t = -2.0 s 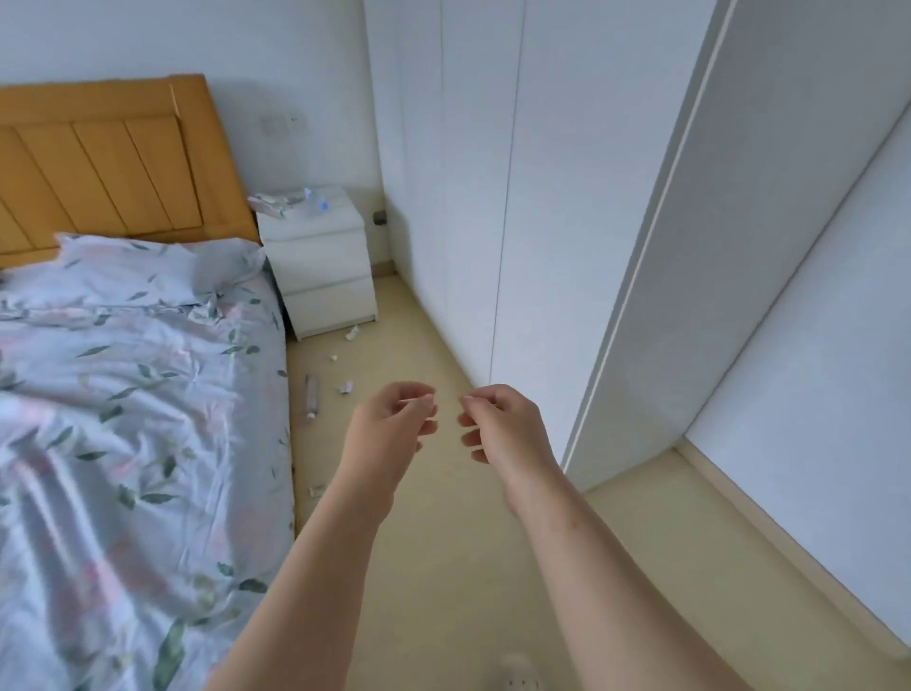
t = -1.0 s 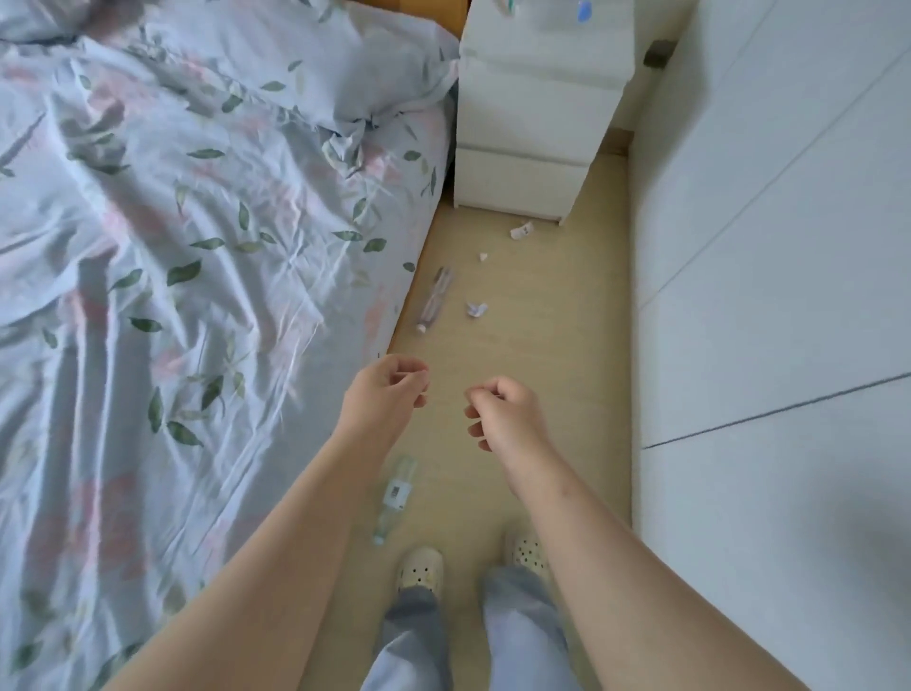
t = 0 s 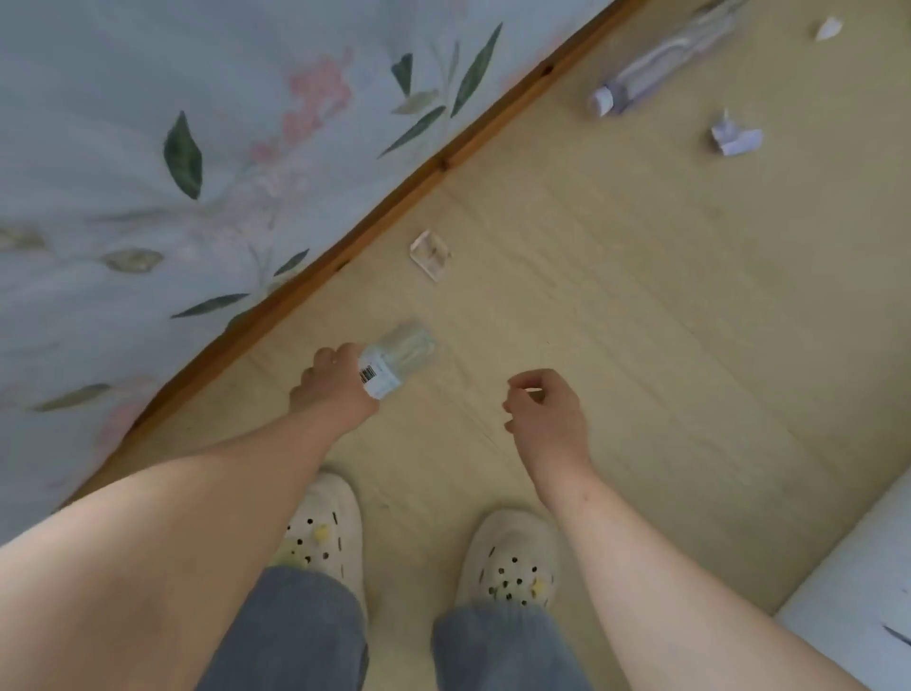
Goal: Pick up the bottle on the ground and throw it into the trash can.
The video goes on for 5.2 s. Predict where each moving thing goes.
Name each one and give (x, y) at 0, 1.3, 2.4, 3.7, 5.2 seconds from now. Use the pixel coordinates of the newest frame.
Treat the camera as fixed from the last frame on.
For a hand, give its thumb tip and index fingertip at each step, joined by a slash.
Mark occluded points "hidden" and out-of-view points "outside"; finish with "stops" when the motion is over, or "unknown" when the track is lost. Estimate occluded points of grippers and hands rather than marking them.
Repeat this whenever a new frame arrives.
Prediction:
pale blue plastic bottle with light blue cap: (376, 372) (733, 7) (609, 94) hidden hidden
left hand: (375, 405)/(355, 350) (804, 30)/(692, 15) (661, 90)/(597, 105) unknown
right hand: (518, 392)/(506, 380) outside (717, 55)/(695, 59) unknown

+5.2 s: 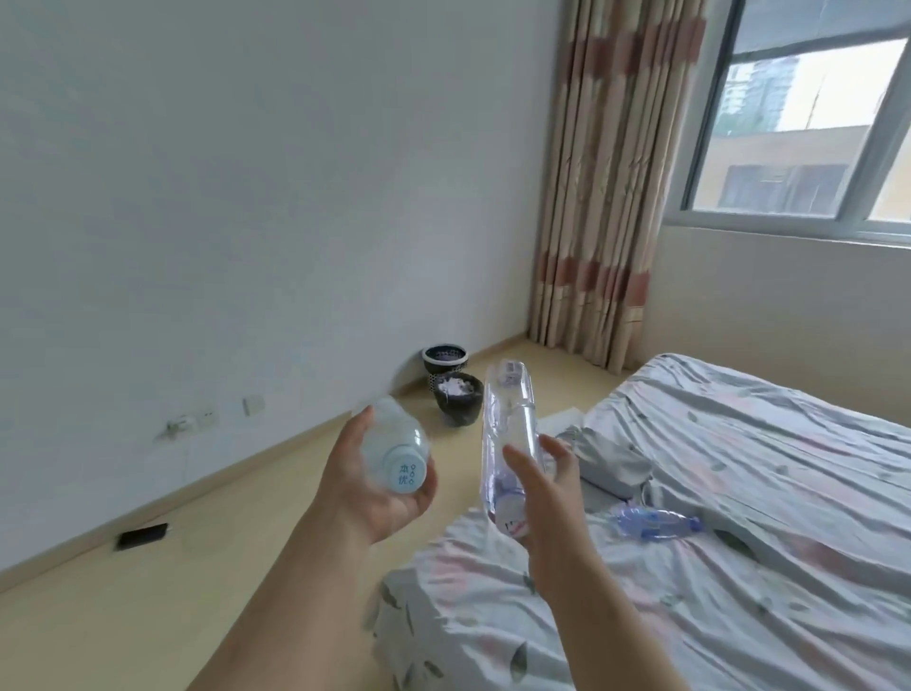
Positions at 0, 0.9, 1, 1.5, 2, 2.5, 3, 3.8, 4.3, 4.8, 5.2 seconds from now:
pale blue plastic bottle with light blue cap: (394, 446) (287, 339) (288, 329) (326, 304) (378, 287) (418, 282) (438, 286) (437, 344) (430, 374) (435, 374) (438, 365)
clear purple-tinted bottle with white cap: (510, 442) (325, 318) (322, 310) (354, 285) (398, 269) (433, 265) (456, 266) (459, 316) (446, 345) (448, 347) (448, 337)
left hand: (384, 400)/(402, 423) (271, 295)/(286, 317) (271, 288)/(284, 308) (320, 270)/(329, 284) (372, 258)/(380, 269) (414, 253)/(418, 266) (438, 257)/(442, 268) (444, 312)/(442, 321) (438, 344)/(431, 352) (440, 344)/(433, 351) (438, 335)/(435, 339)
right hand: (501, 449)/(531, 432) (326, 318)/(338, 323) (323, 311)/(335, 317) (355, 285)/(364, 291) (399, 268)/(406, 274) (432, 263)/(439, 270) (456, 262)/(462, 267) (458, 308)/(464, 313) (447, 337)/(452, 341) (451, 340)/(456, 343) (449, 332)/(452, 334)

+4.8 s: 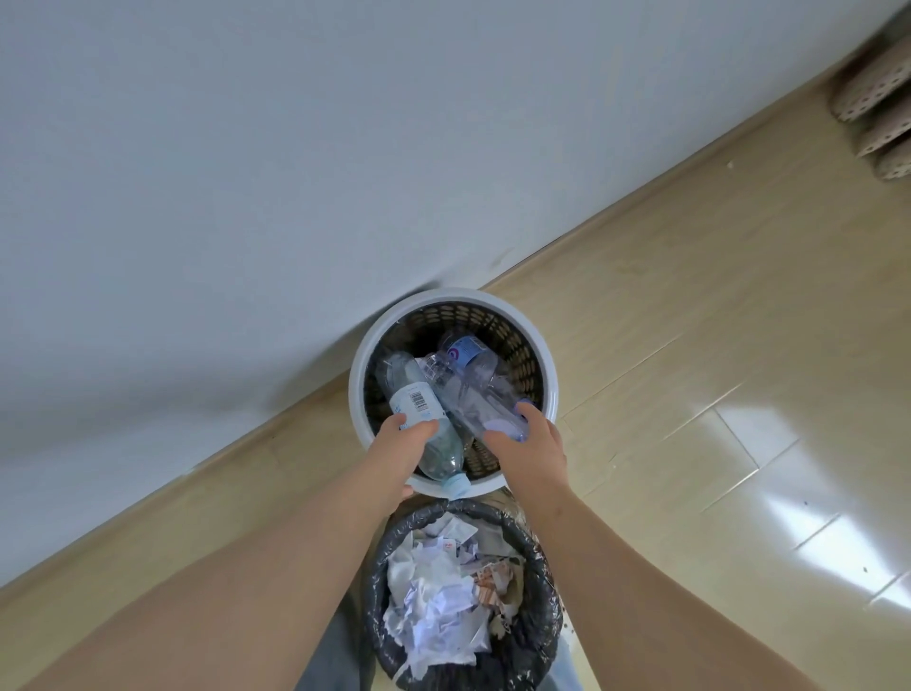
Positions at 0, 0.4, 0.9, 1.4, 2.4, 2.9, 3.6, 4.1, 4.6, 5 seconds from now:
clear purple-tinted bottle with white cap: (477, 403) (474, 415) (432, 597) hidden hidden hidden hidden hidden hidden hidden
left hand: (432, 420)/(404, 412) (411, 427)/(400, 418) (224, 400)/(245, 396) unknown
right hand: (490, 428)/(518, 397) (477, 445)/(505, 402) (425, 420)/(485, 335) unknown

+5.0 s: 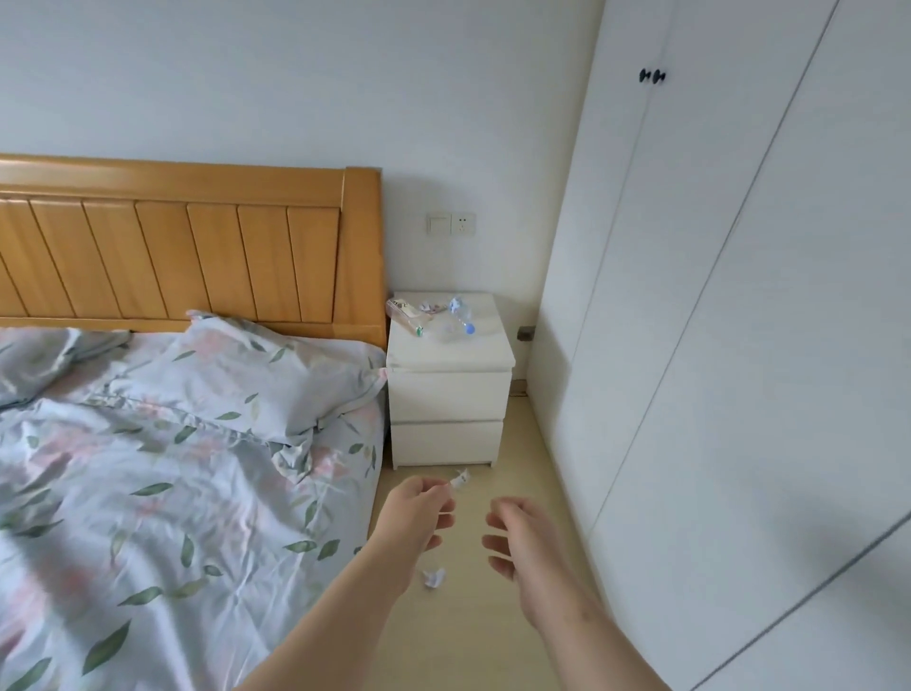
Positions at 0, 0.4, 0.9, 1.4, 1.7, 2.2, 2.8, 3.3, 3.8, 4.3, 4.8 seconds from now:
clear bottle with white illustrated label and green neck band: (406, 316) (406, 316) (406, 316) (406, 316) (406, 316) (409, 319) (401, 260) (319, 170) (136, 166) hidden hidden
clear water bottle with blue label and blue cap: (461, 315) (461, 315) (461, 315) (461, 315) (461, 315) (460, 308) (437, 254) (389, 178) (269, 160) (62, 414) hidden
left hand: (445, 488)/(453, 487) (458, 361)/(462, 363) (430, 317)/(433, 318) (418, 309)/(421, 310) (427, 318)/(413, 334) (434, 329)/(429, 340) (424, 275)/(421, 278) (369, 200)/(365, 199) (267, 242)/(262, 246) outside unknown
right hand: (493, 506)/(487, 507) (503, 374)/(500, 375) (467, 319)/(465, 320) (457, 306)/(455, 305) (466, 316)/(472, 324) (458, 327)/(464, 321) (436, 274)/(437, 274) (388, 209)/(392, 207) (295, 247)/(309, 239) (227, 606)/(226, 573) unknown

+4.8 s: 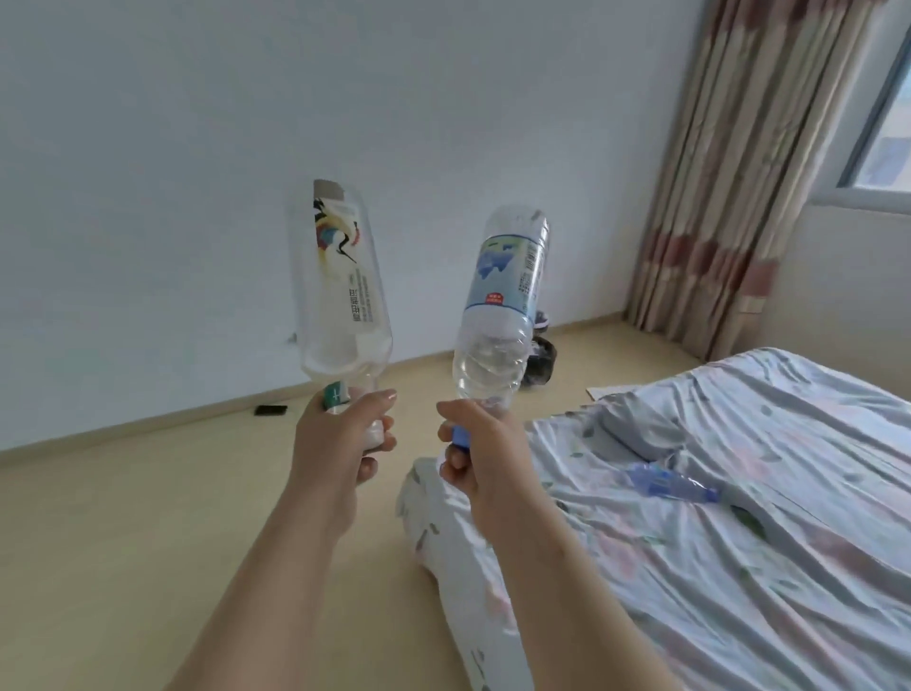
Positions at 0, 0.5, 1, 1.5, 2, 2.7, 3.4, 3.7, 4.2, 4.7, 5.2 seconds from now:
clear bottle with white illustrated label and green neck band: (342, 296) (215, 260) (253, 250) (320, 213) (394, 208) (496, 222) (528, 248) (528, 269) (522, 296) (519, 310) (523, 311)
clear water bottle with blue label and blue cap: (500, 313) (318, 267) (310, 258) (360, 215) (411, 210) (512, 231) (545, 249) (553, 266) (542, 294) (534, 309) (536, 304)
left hand: (394, 391)/(375, 388) (255, 315)/(249, 317) (270, 280)/(266, 284) (333, 235)/(329, 238) (395, 221)/(393, 225) (496, 230)/(493, 230) (527, 248)/(523, 252) (531, 268)/(527, 272) (524, 294)/(520, 298) (525, 309)/(520, 315) (523, 302)/(520, 306)
right hand: (433, 411)/(445, 414) (300, 334)/(310, 332) (292, 300)/(297, 299) (348, 247)/(351, 246) (398, 233)/(400, 233) (497, 244)/(498, 245) (531, 256)/(532, 255) (546, 270)/(547, 271) (541, 291)/(547, 296) (540, 307)/(540, 306) (541, 301)/(543, 304)

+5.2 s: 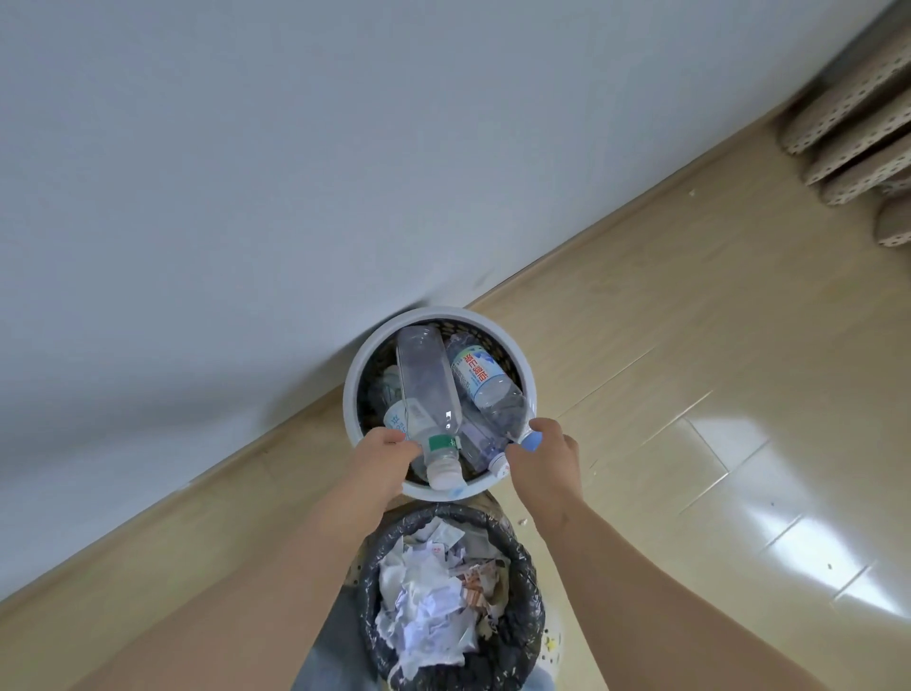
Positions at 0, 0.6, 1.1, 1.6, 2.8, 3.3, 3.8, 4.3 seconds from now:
clear water bottle with blue label and blue cap: (492, 390) (618, 661) hidden hidden hidden hidden hidden hidden
left hand: (417, 441)/(407, 432) (363, 358)/(389, 305) unknown
right hand: (516, 448)/(527, 417) (657, 315)/(629, 242) unknown

